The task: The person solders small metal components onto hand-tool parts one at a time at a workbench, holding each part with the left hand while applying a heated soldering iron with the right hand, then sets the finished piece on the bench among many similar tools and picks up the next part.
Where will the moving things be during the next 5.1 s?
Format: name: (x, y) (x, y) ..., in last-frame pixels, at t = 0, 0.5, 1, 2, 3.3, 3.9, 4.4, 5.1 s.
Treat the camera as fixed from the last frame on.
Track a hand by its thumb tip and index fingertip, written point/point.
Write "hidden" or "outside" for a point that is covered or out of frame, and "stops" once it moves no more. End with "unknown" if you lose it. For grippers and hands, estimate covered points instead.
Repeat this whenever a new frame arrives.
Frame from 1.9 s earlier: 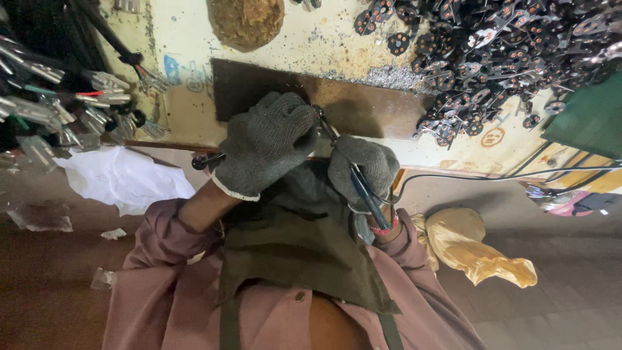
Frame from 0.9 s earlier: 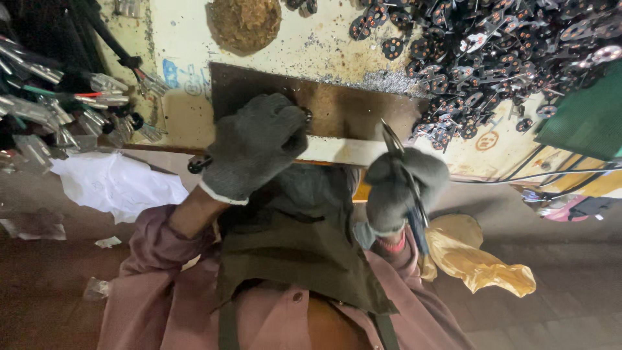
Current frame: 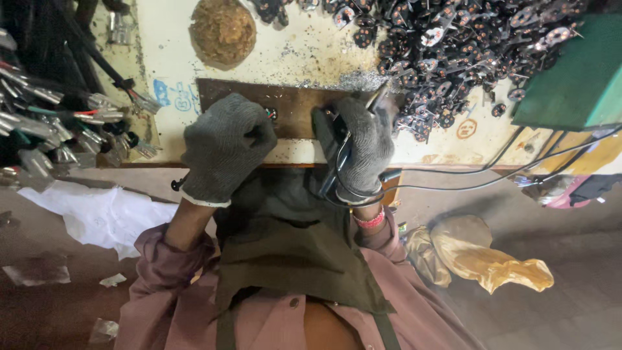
soldering iron with blue handle: (347, 144) (332, 167) (321, 169) (360, 157) (340, 167) (351, 163) (350, 177) (351, 179)
black cable with wire ends: (182, 184) (189, 174) (196, 173) hidden hidden hidden hidden hidden
small round metal contact plate: (271, 114) (287, 118) hidden hidden hidden hidden hidden hidden
small round metal contact plate: hidden hidden (322, 119) hidden (335, 101) stops
left hand: (263, 122)/(260, 124) (284, 134)/(276, 122) (300, 145)/(288, 132) outside (286, 163)/(287, 148) (281, 151)/(280, 138) (285, 171)/(289, 138) (293, 168)/(292, 144)
right hand: (317, 120)/(341, 106) (318, 139)/(319, 131) (310, 159)/(307, 147) (346, 132)/(350, 122) (313, 137)/(319, 138) (308, 151)/(335, 129) (310, 160)/(330, 145) (308, 155)/(311, 150)

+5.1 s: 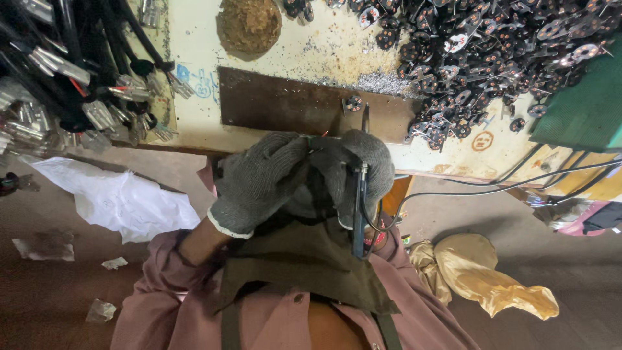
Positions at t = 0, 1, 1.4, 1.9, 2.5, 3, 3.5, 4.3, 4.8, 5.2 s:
soldering iron with blue handle: (362, 183) (373, 171) (374, 153) (341, 151) (354, 176) (348, 179) (352, 175) (352, 173) (353, 157) (371, 157)
black cable with red and green wires: (316, 140) (315, 157) (215, 71) (284, 123) (210, 164) (212, 165) (212, 164) (212, 161) (208, 150) (216, 152)
small round metal contact plate: (352, 103) (352, 103) (348, 110) (312, 113) (315, 116) (316, 116) (317, 113) (320, 113) (325, 107) (328, 102)
left hand: (305, 166)/(306, 142) (312, 165)/(312, 154) (223, 55)/(226, 62) (292, 125)/(287, 111) (306, 129)/(303, 124) (310, 137)/(310, 126) (311, 131)/(309, 122) (314, 125)/(309, 120) (317, 102)/(307, 95) (316, 116)/(303, 113)
right hand: (320, 155)/(324, 150) (327, 156)/(359, 138) (342, 121)/(374, 109) (312, 134)/(335, 118) (334, 160)/(339, 152) (328, 160)/(336, 155) (332, 161)/(342, 155) (334, 151)/(340, 140) (332, 130)/(340, 118) (369, 133)/(373, 118)

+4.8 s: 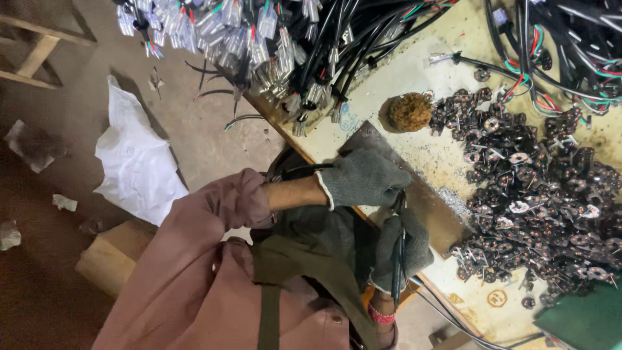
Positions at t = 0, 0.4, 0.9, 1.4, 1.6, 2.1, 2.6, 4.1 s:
soldering iron with blue handle: (399, 248) (415, 257) (423, 308) (400, 254) (389, 250) (389, 248) (410, 286) (400, 261)
black cable with red and green wires: (296, 170) (305, 175) (310, 176) (310, 179) (309, 181) (314, 180) (311, 179) hidden
small round metal contact plate: (398, 201) (402, 199) (392, 199) (385, 211) (378, 209) (382, 205) (386, 202) (391, 190)
left hand: (395, 194)/(392, 185) (389, 202)/(382, 194) (386, 200)/(388, 198) (379, 210)/(381, 203) (376, 213)/(376, 202) (378, 210)/(371, 201) (383, 206)/(377, 202) (375, 211)/(396, 196)
right hand: (396, 219)/(407, 214) (424, 238)/(432, 230) (416, 272)/(422, 264) (395, 225)/(402, 220) (376, 225)/(389, 221) (382, 227)/(390, 221) (399, 263)/(405, 255) (380, 222)/(412, 225)

